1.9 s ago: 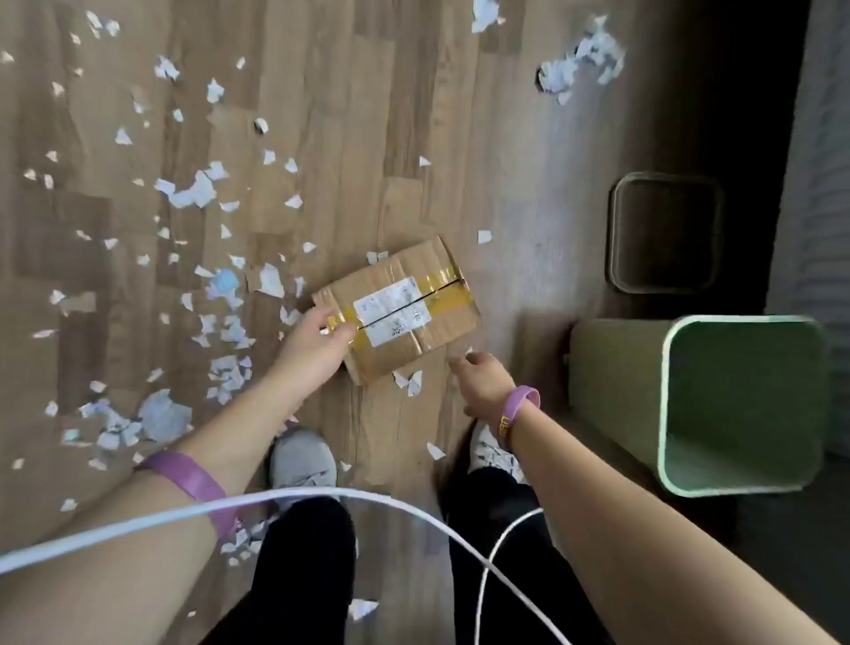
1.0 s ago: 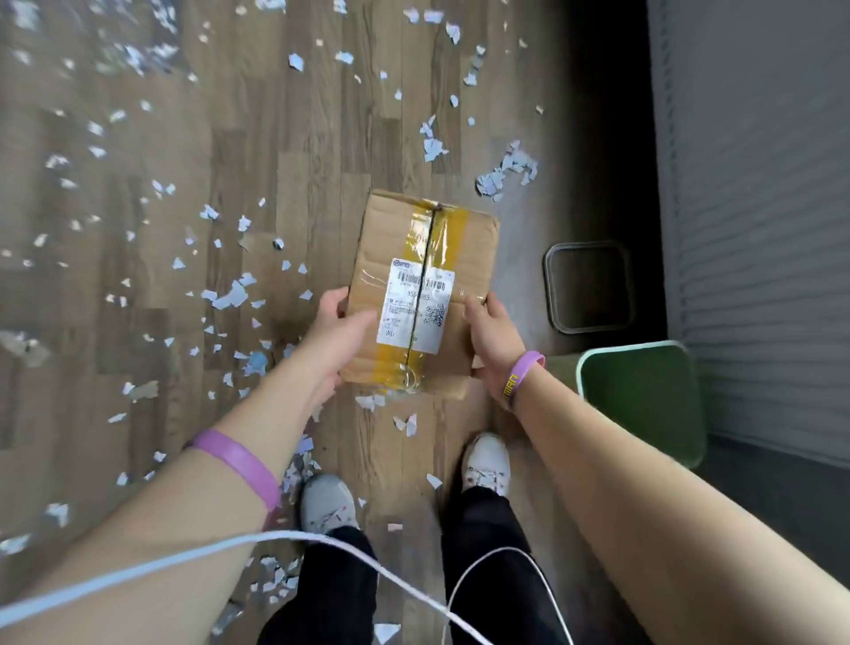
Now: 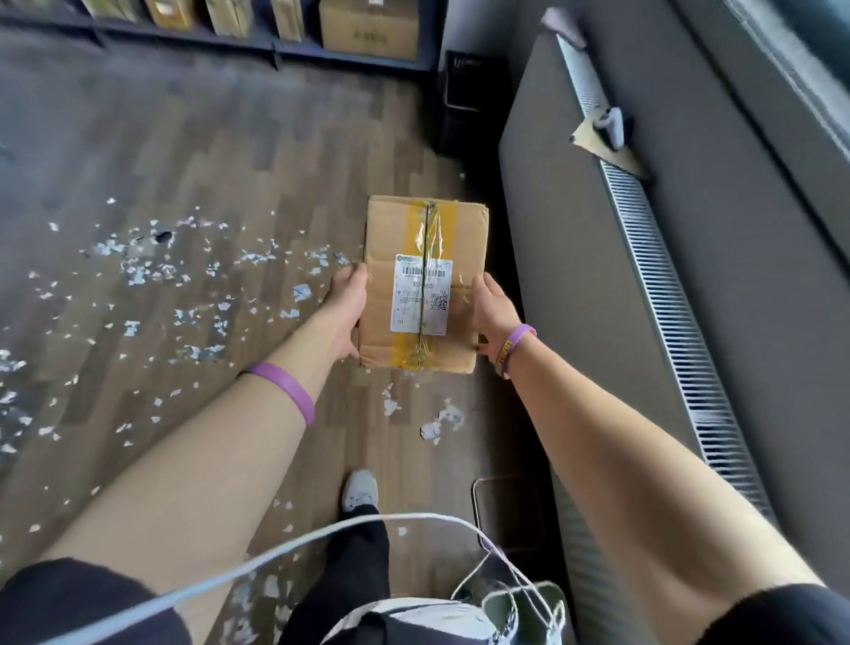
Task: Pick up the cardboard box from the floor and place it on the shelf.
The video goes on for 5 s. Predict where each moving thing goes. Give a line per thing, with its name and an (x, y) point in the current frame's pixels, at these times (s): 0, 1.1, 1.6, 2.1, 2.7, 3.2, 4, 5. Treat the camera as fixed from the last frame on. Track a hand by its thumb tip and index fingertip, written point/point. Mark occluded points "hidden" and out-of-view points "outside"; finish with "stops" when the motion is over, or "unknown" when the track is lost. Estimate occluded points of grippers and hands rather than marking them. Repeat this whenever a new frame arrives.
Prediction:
cardboard box with yellow tape: (424, 285) outside outside outside outside outside outside outside
left hand: (362, 262)/(366, 274) outside outside outside outside outside outside outside
right hand: (474, 275)/(481, 274) outside outside outside outside outside outside outside

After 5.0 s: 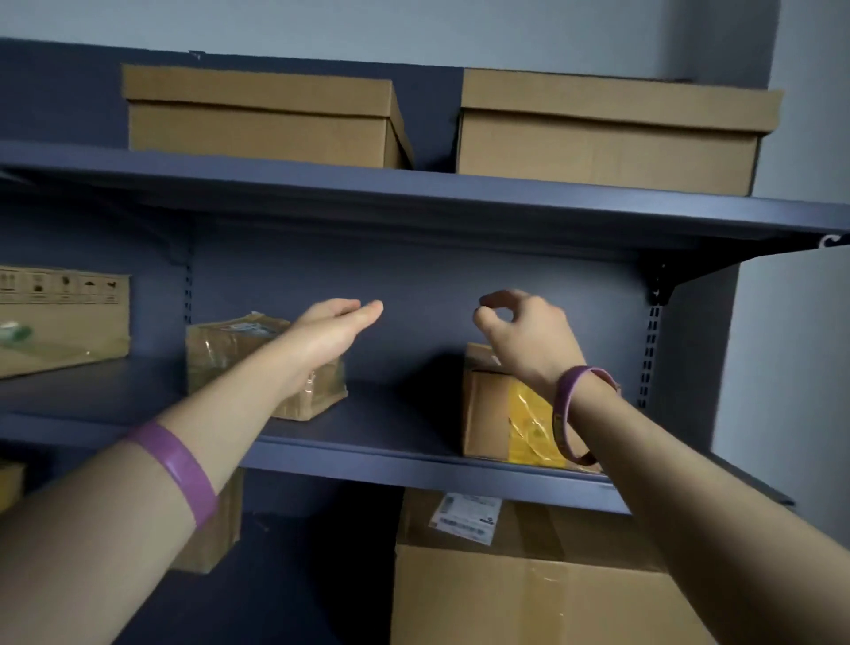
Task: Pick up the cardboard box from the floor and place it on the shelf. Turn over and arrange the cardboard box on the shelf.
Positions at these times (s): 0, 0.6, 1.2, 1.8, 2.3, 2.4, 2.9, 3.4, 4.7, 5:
small crumpled box with clear tape: (263, 366) (261, 367) (268, 344) (266, 351) (293, 365) stops
PICO cardboard box with taped corner: (60, 319) (60, 319) (60, 319) (60, 319) (60, 319) (60, 319) (60, 319) (41, 339) outside outside
left hand: (382, 298)/(366, 299) (204, 313)/(205, 313) (194, 366)/(204, 356) (182, 315)/(208, 332) (177, 312)/(204, 329) (159, 299)/(188, 309) outside outside outside outside
right hand: (478, 308)/(477, 305) (304, 331)/(338, 345) (309, 365)/(319, 336) (307, 332)/(324, 344) (344, 331)/(343, 343) (315, 311)/(303, 317) (51, 279)/(40, 284) outside outside outside

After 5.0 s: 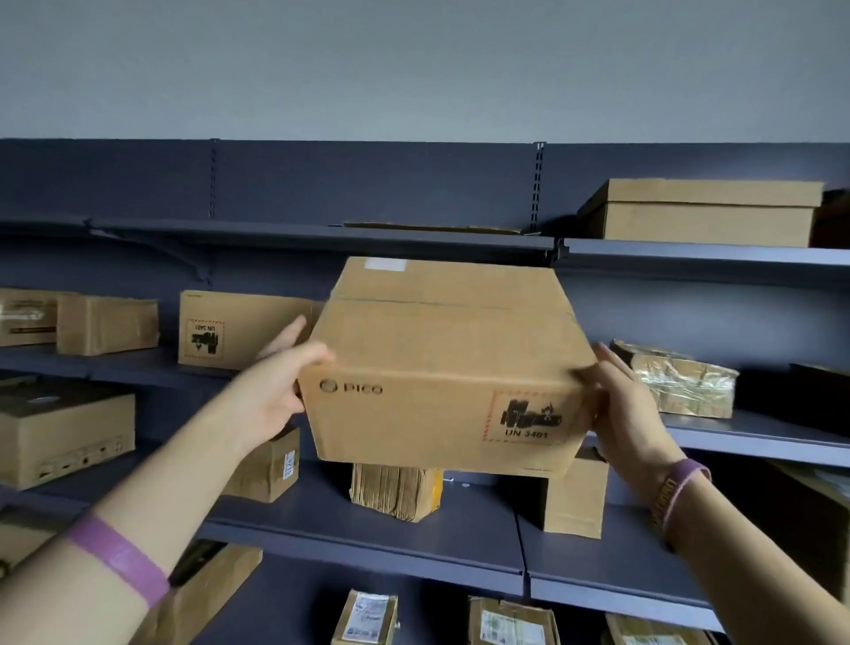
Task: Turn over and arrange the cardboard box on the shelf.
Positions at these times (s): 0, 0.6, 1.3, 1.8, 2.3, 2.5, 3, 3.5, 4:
PICO cardboard box with taped corner: (449, 368) (447, 400) (415, 366) (405, 387) (389, 369) (394, 342) (400, 335) (411, 355) (385, 336)
left hand: (340, 355)/(313, 317) (358, 376)/(319, 350) (277, 321)/(298, 323) unknown
right hand: (575, 366)/(566, 354) (540, 426)/(561, 385) (572, 363)/(526, 369) (514, 457)/(529, 406) (490, 416)/(515, 366) (448, 401)/(506, 316) (442, 388)/(511, 311) (550, 389)/(527, 370) (487, 352)/(465, 330)

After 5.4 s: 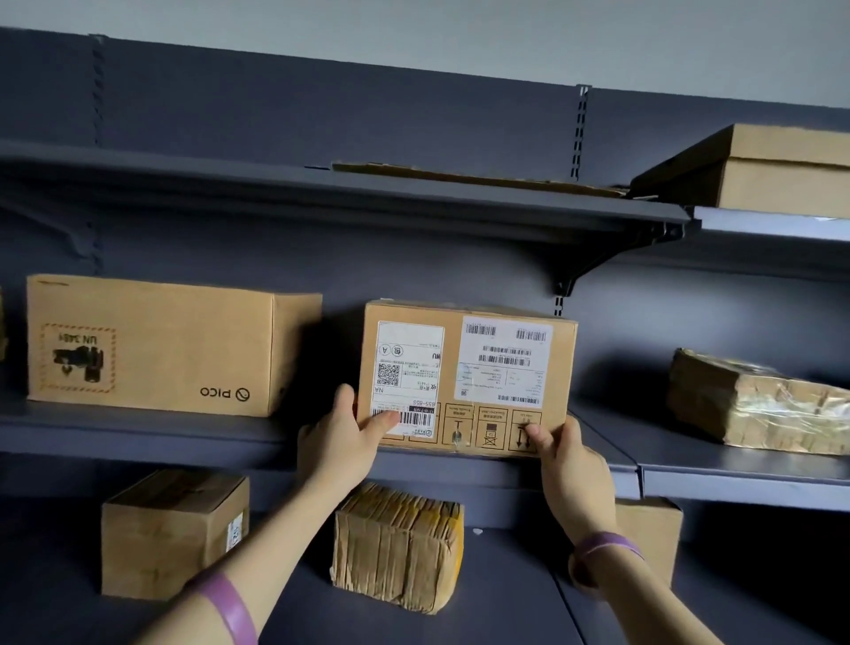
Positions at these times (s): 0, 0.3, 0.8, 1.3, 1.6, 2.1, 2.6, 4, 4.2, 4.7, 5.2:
PICO cardboard box with taped corner: (467, 379) (470, 378) (509, 377) stops
PICO cardboard box with red sticker: (170, 346) (170, 346) (170, 346) (172, 349) (180, 349) (73, 375) outside outside outside outside outside
left hand: (394, 406)/(364, 412) (387, 409)/(359, 401) (182, 334)/(172, 325) (66, 308)/(38, 289) (66, 301)/(63, 309) outside outside outside outside outside outside
right hand: (532, 420)/(547, 436) (539, 416)/(575, 393) (282, 364)/(287, 338) (212, 329)/(279, 303) (248, 301)/(257, 305) (170, 312)/(213, 307) outside/(14, 333) outside outside outside unknown

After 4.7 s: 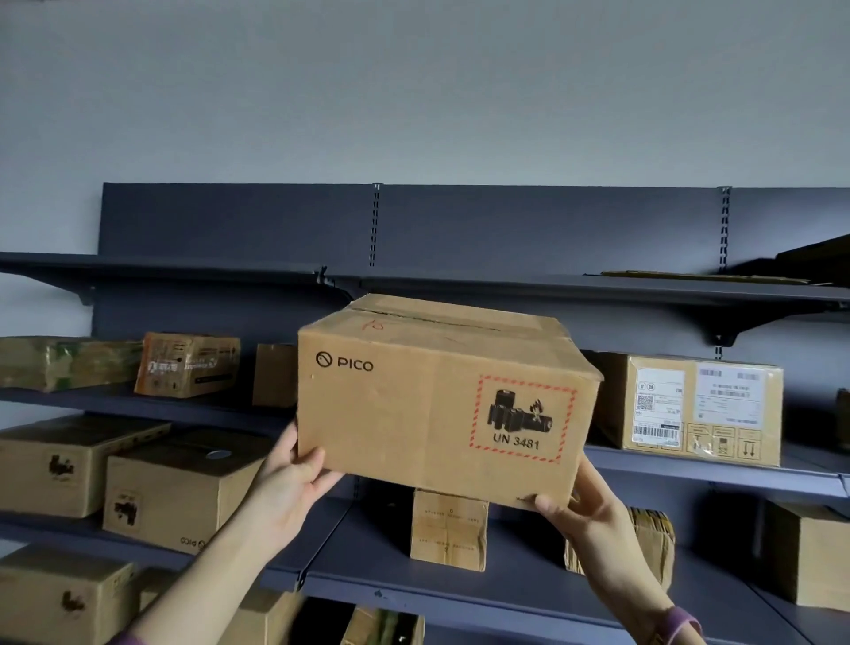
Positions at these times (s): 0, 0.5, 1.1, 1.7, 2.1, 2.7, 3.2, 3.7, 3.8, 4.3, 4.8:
PICO cardboard box with red sticker: (445, 403) (431, 394) (441, 387) (414, 378) (447, 392) (458, 397) (461, 394) (481, 397) stops
small narrow plain cardboard box: (275, 375) (275, 375) (275, 375) (275, 375) (275, 375) (275, 375) (275, 375) (275, 375) (275, 375) (287, 377) (291, 366)
left hand: (322, 457)/(321, 413) (308, 448)/(303, 413) (296, 411)/(318, 389) (360, 410)/(365, 387) (387, 433)/(365, 415) (409, 424)/(386, 417) (413, 420)/(382, 414) (347, 375)/(332, 362) (316, 368)/(301, 358) (261, 368)/(256, 359) (268, 379)/(270, 370)
right hand: (530, 505)/(541, 440) (471, 480)/(512, 412) (570, 443)/(550, 426) (485, 423)/(490, 387) (503, 437)/(517, 396) (489, 420)/(497, 417) (487, 417)/(509, 416) (376, 389)/(387, 370) (351, 389)/(362, 370) (281, 377)/(307, 366) (279, 381)/(289, 374)

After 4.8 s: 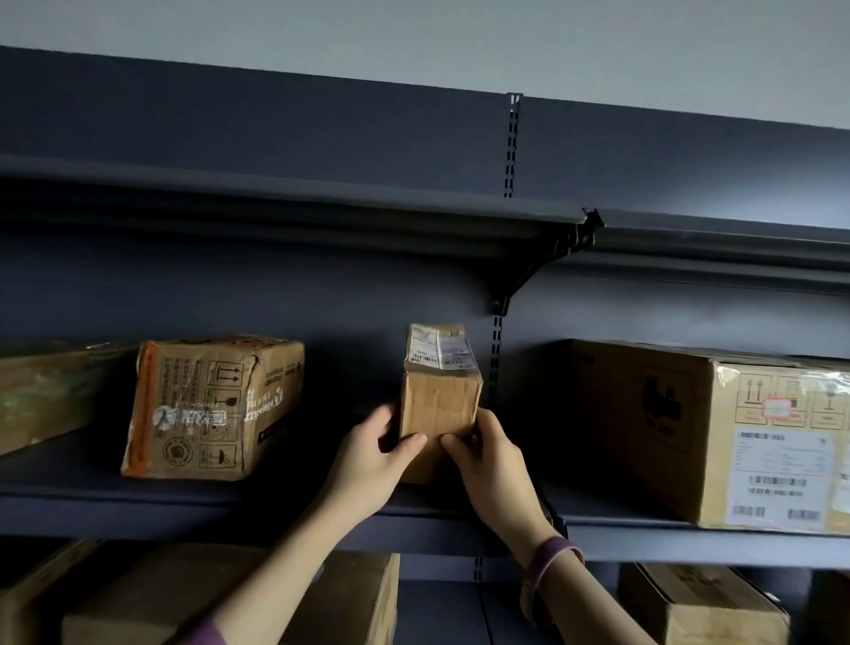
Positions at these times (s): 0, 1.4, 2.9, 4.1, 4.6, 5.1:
small narrow plain cardboard box: (440, 399) (435, 417) (358, 416) stops
orange-printed cardboard box: (212, 406) (212, 406) (240, 364) (212, 348) (217, 359) (209, 359)
left hand: (424, 434)/(416, 412) (420, 434)/(391, 398) (116, 442)/(139, 414) (90, 389)/(137, 379) (119, 395)/(137, 375) (85, 368)/(141, 371)
right hand: (445, 436)/(453, 419) (453, 438)/(465, 410) (226, 456)/(243, 434) (169, 452)/(257, 367) (164, 463)/(220, 386) (131, 472)/(216, 381)

